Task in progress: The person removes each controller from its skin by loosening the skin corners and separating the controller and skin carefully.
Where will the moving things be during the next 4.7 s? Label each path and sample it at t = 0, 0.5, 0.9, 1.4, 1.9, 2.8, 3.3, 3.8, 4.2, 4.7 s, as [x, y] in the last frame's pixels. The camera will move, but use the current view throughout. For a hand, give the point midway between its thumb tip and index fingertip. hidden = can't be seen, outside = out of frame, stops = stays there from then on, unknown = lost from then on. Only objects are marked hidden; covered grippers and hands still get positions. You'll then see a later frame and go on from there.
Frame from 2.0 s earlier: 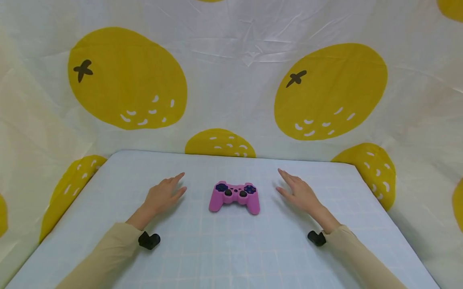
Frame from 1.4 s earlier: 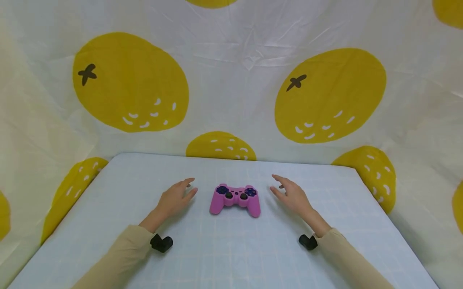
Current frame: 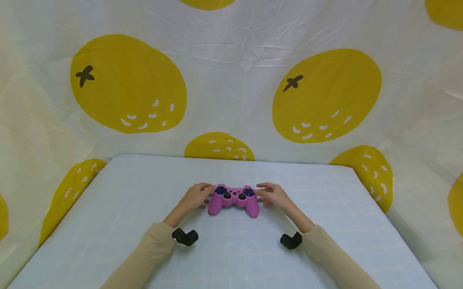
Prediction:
right hand: [256, 189] [253, 190] [252, 191] [252, 193] [252, 189] [254, 186] [256, 187] [256, 188] [258, 187] [260, 181]

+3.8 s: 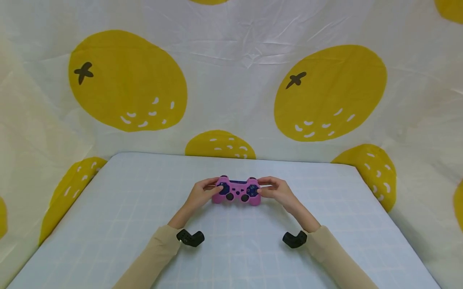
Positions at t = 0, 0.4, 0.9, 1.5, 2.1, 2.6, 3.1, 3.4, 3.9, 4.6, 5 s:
right hand: [257, 187] [259, 186] [261, 180] [252, 179] [246, 180] [244, 184] [245, 187] stops

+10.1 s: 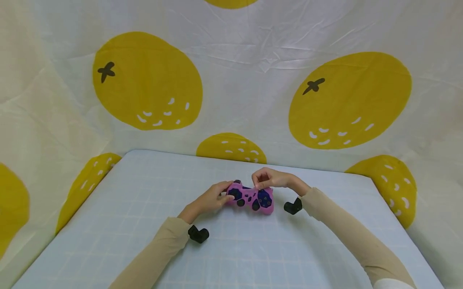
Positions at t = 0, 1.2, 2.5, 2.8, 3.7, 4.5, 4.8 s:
right hand: [257, 190] [256, 192] [259, 186] [263, 188] [268, 195] [272, 203] [273, 204]

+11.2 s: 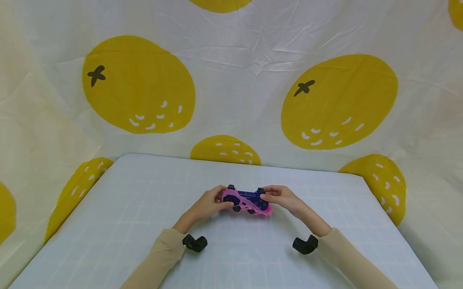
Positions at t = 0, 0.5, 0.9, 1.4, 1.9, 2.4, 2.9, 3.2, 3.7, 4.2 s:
left hand: [232, 199] [226, 198] [222, 186] [239, 186] [243, 195] [242, 200] [242, 202] [243, 202] [240, 203] [240, 206]

